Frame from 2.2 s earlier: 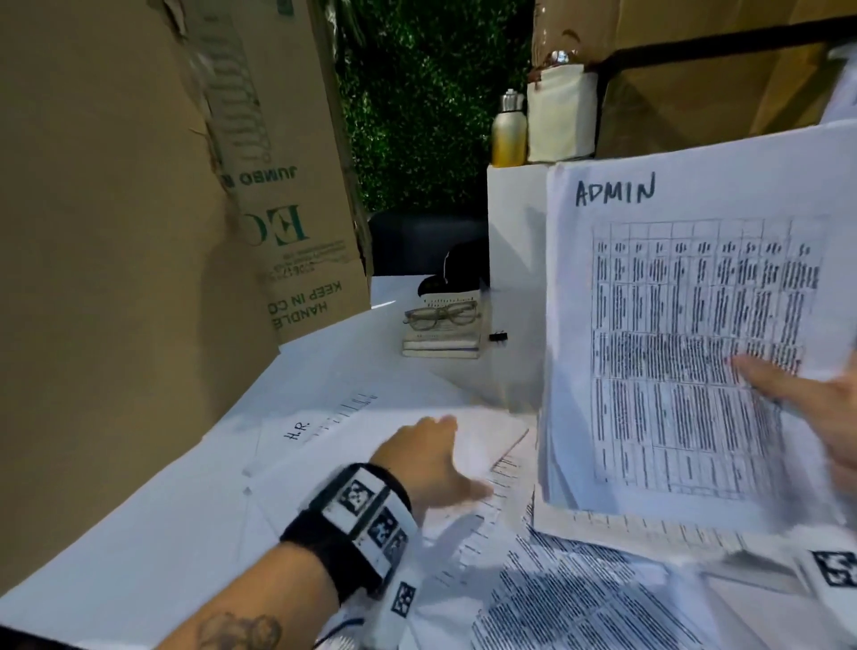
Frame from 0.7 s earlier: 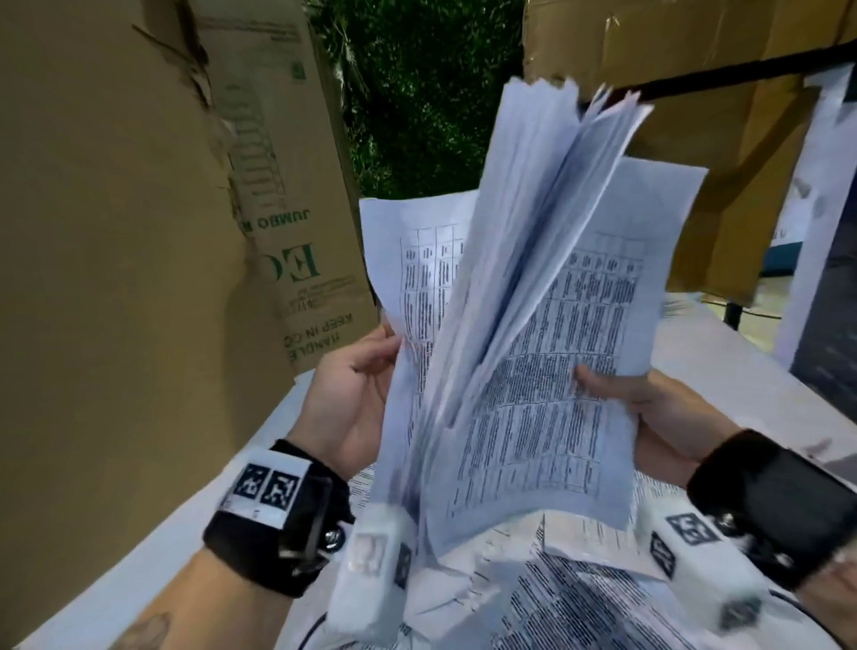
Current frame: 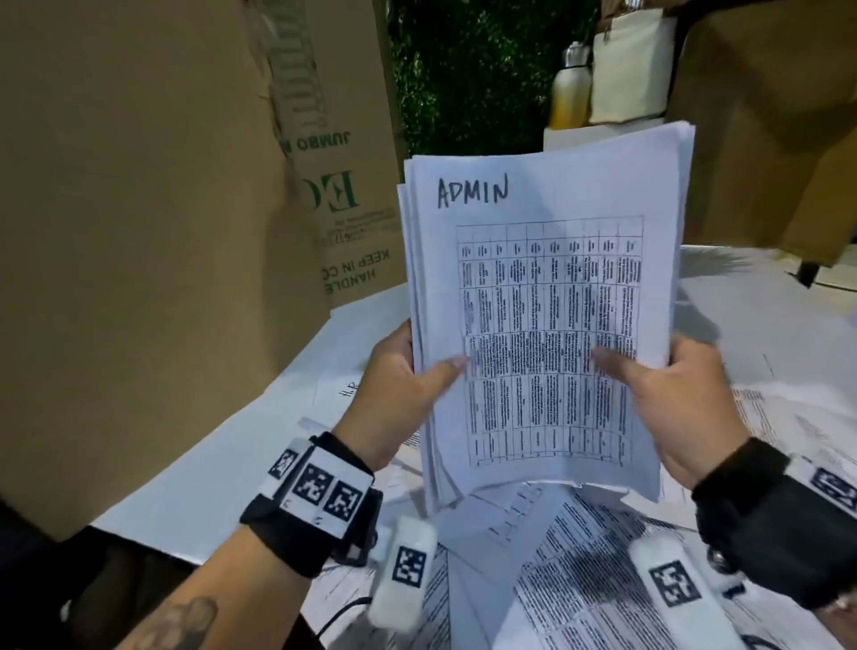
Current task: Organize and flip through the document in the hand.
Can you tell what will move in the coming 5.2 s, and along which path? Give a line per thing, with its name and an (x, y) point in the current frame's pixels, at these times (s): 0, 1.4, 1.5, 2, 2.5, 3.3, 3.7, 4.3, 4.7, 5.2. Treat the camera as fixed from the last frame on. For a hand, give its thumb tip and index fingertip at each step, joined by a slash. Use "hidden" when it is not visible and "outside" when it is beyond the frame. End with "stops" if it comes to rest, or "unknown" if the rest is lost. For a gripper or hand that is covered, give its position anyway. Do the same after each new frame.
stack of printed papers marked ADMIN: (546, 319) (516, 331) (483, 330) (443, 428) (425, 388) (688, 303) (663, 325) (675, 272) (707, 400) (738, 428)
sheet marked H.R.: (341, 399) (341, 399) (341, 399) hidden hidden (718, 83) (703, 131) hidden hidden hidden
left hand: (468, 353)/(461, 320) (425, 322)/(437, 320) (410, 341)/(419, 350) (385, 429)/(388, 413) (384, 408)/(380, 404) (569, 290)/(560, 256) (572, 242)/(556, 223) (601, 301)/(592, 316) (649, 368)/(650, 370) (665, 391)/(673, 396)
right hand: (591, 348)/(604, 322) (549, 297)/(561, 293) (521, 344)/(527, 351) (448, 386)/(473, 357) (452, 350)/(469, 352) (762, 287)/(802, 224) (729, 316)/(724, 284) (752, 290)/(744, 282) (764, 365)/(759, 363) (791, 418)/(785, 400)

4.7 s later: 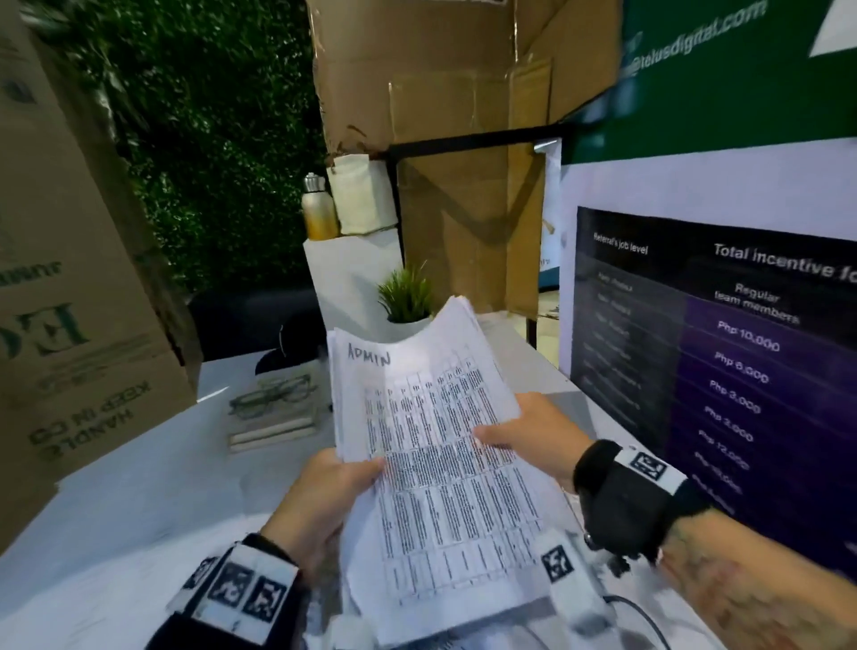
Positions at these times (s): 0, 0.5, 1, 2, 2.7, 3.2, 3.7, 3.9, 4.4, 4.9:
stack of printed papers marked ADMIN: (442, 476) (479, 485) (495, 329) (195, 552) (155, 606) (192, 514) (203, 378) (269, 385) (313, 445) (418, 486)
left hand: (389, 463)/(395, 462) (421, 472)/(427, 475) (403, 376)/(395, 346) (114, 547)/(125, 531) (74, 621)/(91, 605) (110, 516)/(116, 514) (74, 429)/(22, 403) (118, 429)/(20, 400) (204, 471)/(217, 467) (367, 496)/(384, 484)
right hand: (470, 432)/(473, 428) (509, 463)/(504, 448) (529, 344)/(539, 299) (255, 511)/(246, 512) (220, 546)/(222, 520) (255, 465)/(251, 450) (296, 378)/(285, 341) (347, 399)/(367, 337) (362, 457)/(369, 417) (439, 437)/(446, 427)

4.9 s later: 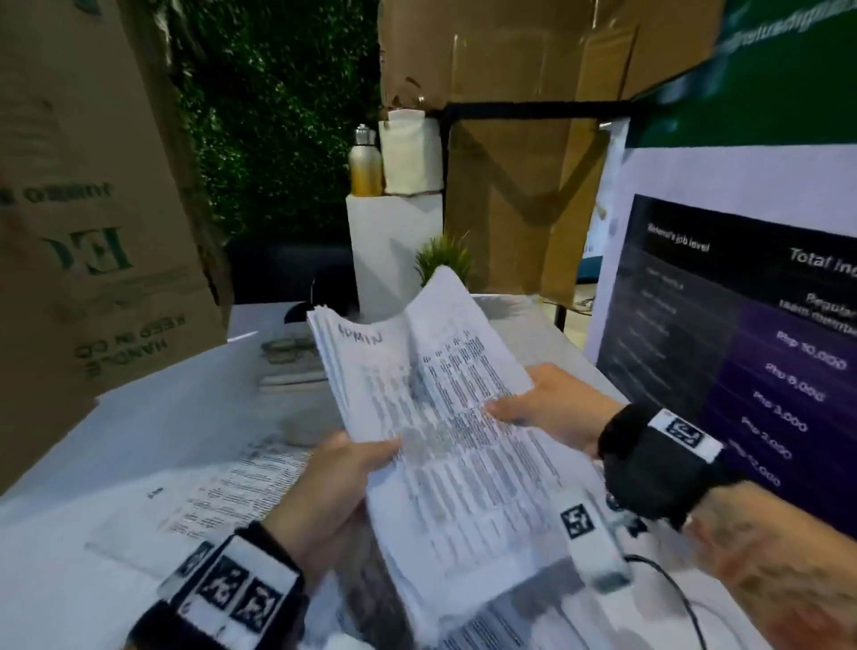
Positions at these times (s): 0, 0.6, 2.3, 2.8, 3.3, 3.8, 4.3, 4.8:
stack of printed papers marked ADMIN: (449, 449) (524, 461) hidden (421, 385) (411, 370) (396, 401) (271, 518) (269, 515)
printed sheet marked I.T.: (214, 507) (214, 507) (214, 507) (214, 507) (214, 507) (214, 507) (202, 393) (188, 261)
left hand: (400, 450)/(417, 441) (483, 489)/(479, 481) unknown
right hand: (476, 405)/(480, 396) (549, 443)/(562, 439) unknown

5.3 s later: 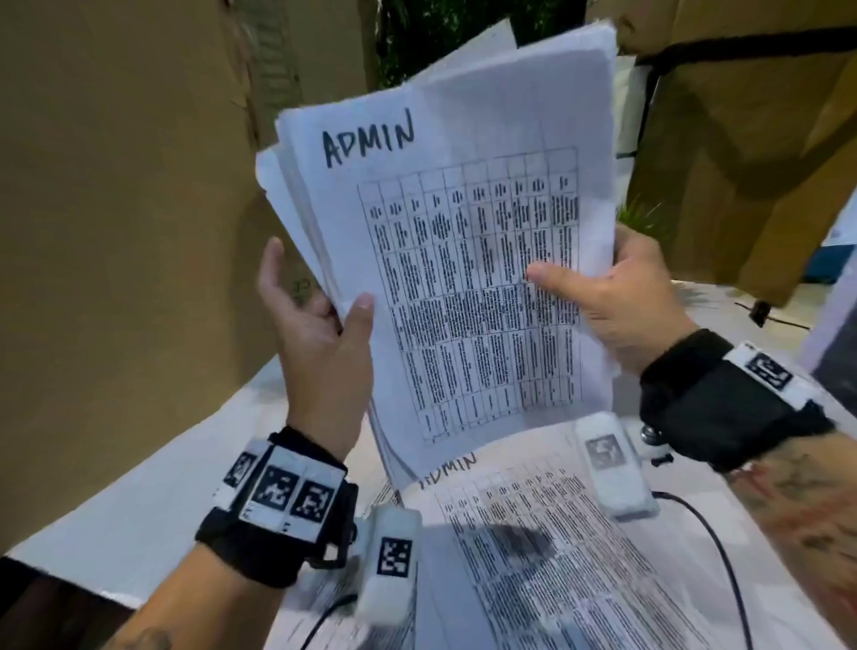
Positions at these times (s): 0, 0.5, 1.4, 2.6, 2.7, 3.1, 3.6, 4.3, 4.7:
stack of printed papers marked ADMIN: (462, 261) (528, 393) (545, 499) (600, 383) (606, 378) (591, 514) (581, 479) (622, 373) (624, 333)
left hand: (362, 302)/(289, 249) (446, 411)/(445, 384) (472, 482)/(485, 459) (525, 377)/(512, 356) (521, 392)/(508, 417) (510, 495)/(510, 496) (491, 488)/(450, 426) (503, 395)/(493, 345) (502, 350)/(503, 294)
right hand: (530, 271)/(537, 230) (584, 413)/(583, 399) (579, 475)/(579, 467) (667, 393)/(649, 350) (639, 399)/(634, 359) (611, 481)/(623, 475) (620, 501)/(609, 475) (695, 353)/(677, 314) (692, 356)/(690, 310)

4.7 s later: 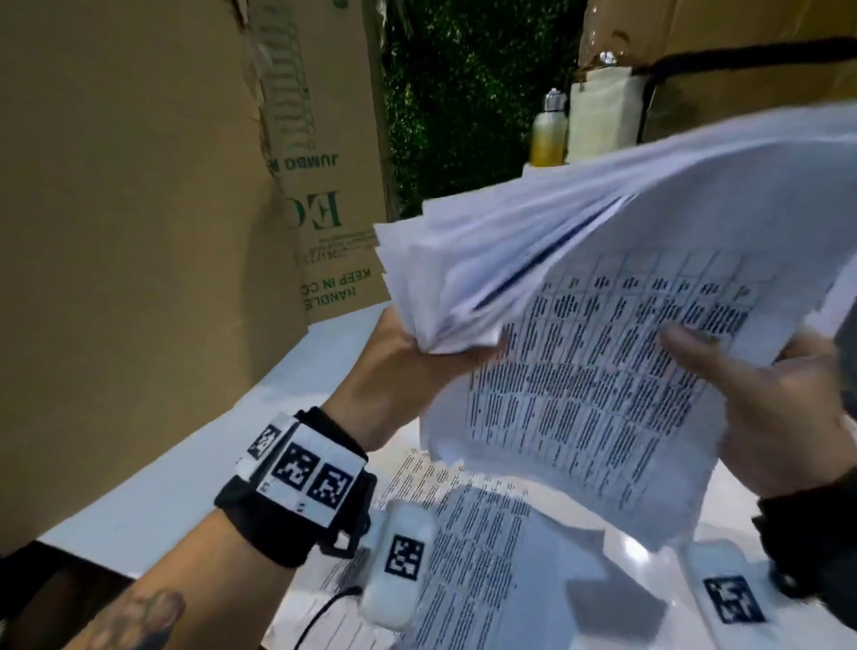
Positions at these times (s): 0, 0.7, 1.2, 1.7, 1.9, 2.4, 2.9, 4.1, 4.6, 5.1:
stack of printed papers marked ADMIN: (609, 328) (464, 478) (446, 504) (545, 369) (565, 348) (575, 350) (567, 356) (585, 332) (569, 361) (584, 309)
sheet with dense printed text: (435, 563) hidden hidden (585, 125) (595, 135) hidden hidden hidden hidden hidden
left hand: (498, 345)/(500, 294) (424, 377)/(436, 388) (405, 450)/(403, 453) (471, 339)/(424, 272) (497, 329)/(470, 294) (507, 244)/(490, 233) (481, 347)/(489, 328) (487, 273)/(508, 258) (505, 398)/(474, 423) (492, 326)/(504, 322)
right hand: (672, 349)/(670, 308) (523, 474)/(508, 479) (501, 504)/(479, 495) (607, 366)/(670, 297) (626, 350)/(662, 296) (668, 298)/(644, 260) (694, 312)/(718, 192) (653, 289)/(663, 246) (608, 424)/(597, 405) (624, 374)/(619, 356)

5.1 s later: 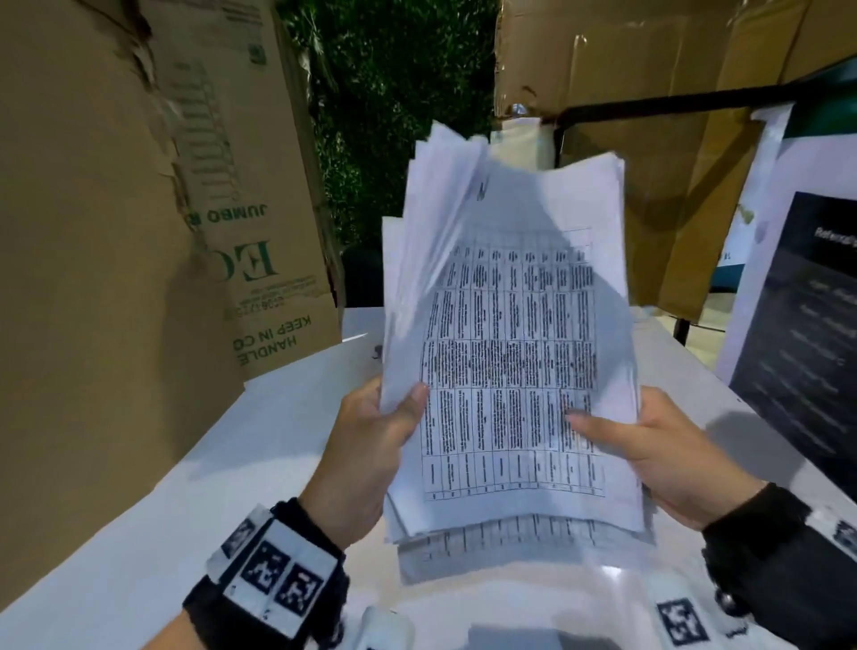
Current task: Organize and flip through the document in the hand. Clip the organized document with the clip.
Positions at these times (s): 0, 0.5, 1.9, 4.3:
stack of printed papers marked ADMIN: (512, 355) (526, 380) (517, 413) (488, 456)
left hand: (423, 380)/(436, 373) (470, 412)/(461, 392) (448, 336)/(384, 261) (448, 469)/(454, 443)
right hand: (554, 420)/(551, 397) (546, 433)/(542, 425) (569, 366)/(560, 336) (465, 353)/(464, 364)

